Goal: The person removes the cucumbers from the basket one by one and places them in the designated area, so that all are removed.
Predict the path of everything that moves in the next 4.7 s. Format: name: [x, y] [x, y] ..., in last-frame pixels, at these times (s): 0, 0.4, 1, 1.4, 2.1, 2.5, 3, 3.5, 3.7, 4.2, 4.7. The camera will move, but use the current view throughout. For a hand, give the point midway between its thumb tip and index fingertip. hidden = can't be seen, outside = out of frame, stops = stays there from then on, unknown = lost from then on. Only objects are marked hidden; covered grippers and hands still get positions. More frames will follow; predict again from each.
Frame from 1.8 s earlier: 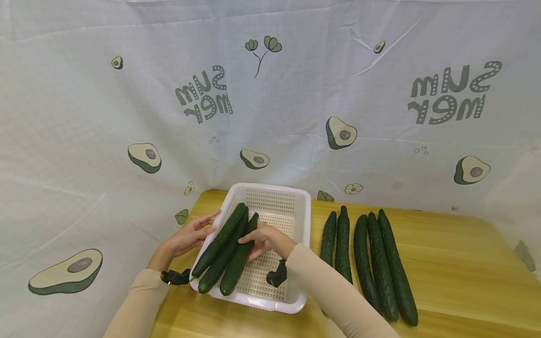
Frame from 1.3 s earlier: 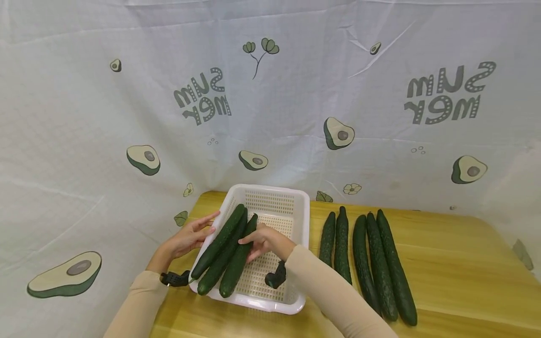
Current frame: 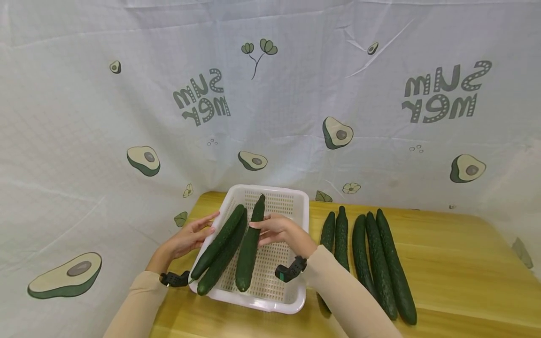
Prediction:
dark green cucumber: [250, 244] [260, 241] [282, 235] [302, 233] [323, 238] [334, 240] [348, 242] [362, 245] [368, 247] [386, 248] [402, 252]
right hand: [261, 226] [273, 218] [294, 212] [315, 207] [335, 212] [345, 215] [359, 217] [374, 220] [380, 221] [397, 224] [414, 228]

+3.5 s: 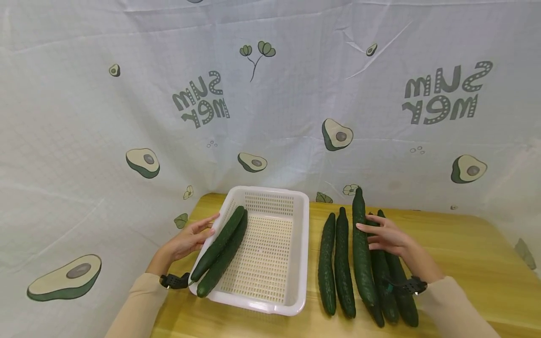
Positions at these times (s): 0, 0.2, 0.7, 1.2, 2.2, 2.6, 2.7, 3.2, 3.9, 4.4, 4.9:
dark green cucumber: [362, 247] [366, 249] [382, 248] [394, 253] [415, 259] [421, 261] [423, 263] [430, 265] [426, 266] [421, 264] [419, 260]
right hand: [374, 221] [380, 223] [397, 226] [415, 230] unknown

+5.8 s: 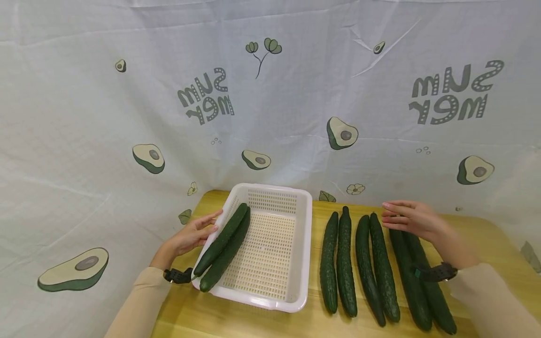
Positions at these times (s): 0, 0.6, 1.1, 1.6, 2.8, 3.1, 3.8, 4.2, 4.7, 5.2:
right hand: [395, 207] [330, 195] [285, 204] [260, 212] [246, 217] [244, 217] [244, 220] [246, 221] [246, 220] [246, 216]

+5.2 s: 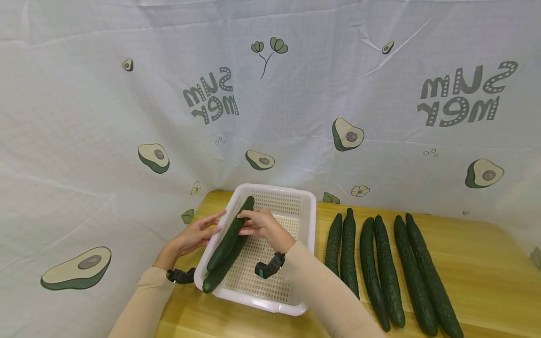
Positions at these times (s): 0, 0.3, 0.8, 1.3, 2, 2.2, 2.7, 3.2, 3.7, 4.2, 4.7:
dark green cucumber: [232, 234] [236, 231] [248, 232] [263, 235] [283, 236] [287, 237] [302, 237] [317, 239] [332, 242] [344, 244] [357, 245]
right hand: [249, 217] [254, 213] [264, 210] [281, 209] [300, 210] [306, 210] [320, 210] [334, 212] [349, 214] [362, 217] [374, 218]

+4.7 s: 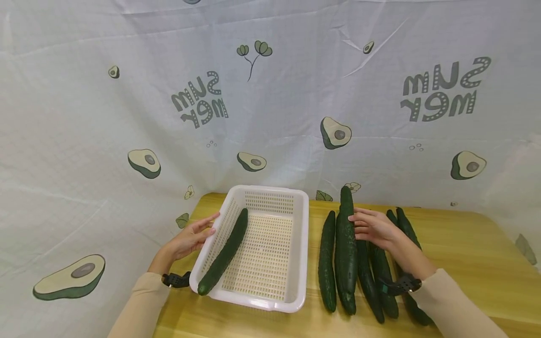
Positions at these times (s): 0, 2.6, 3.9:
dark green cucumber: [348, 240] [443, 262] [437, 268]
right hand: [364, 213] [450, 234] [447, 244]

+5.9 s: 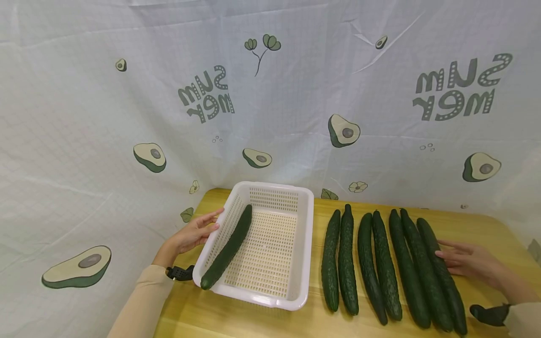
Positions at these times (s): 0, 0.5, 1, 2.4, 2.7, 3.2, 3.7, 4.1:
right hand: [454, 250] [456, 250] [451, 250] [430, 215] [406, 202] [361, 187] [311, 192] [285, 199]

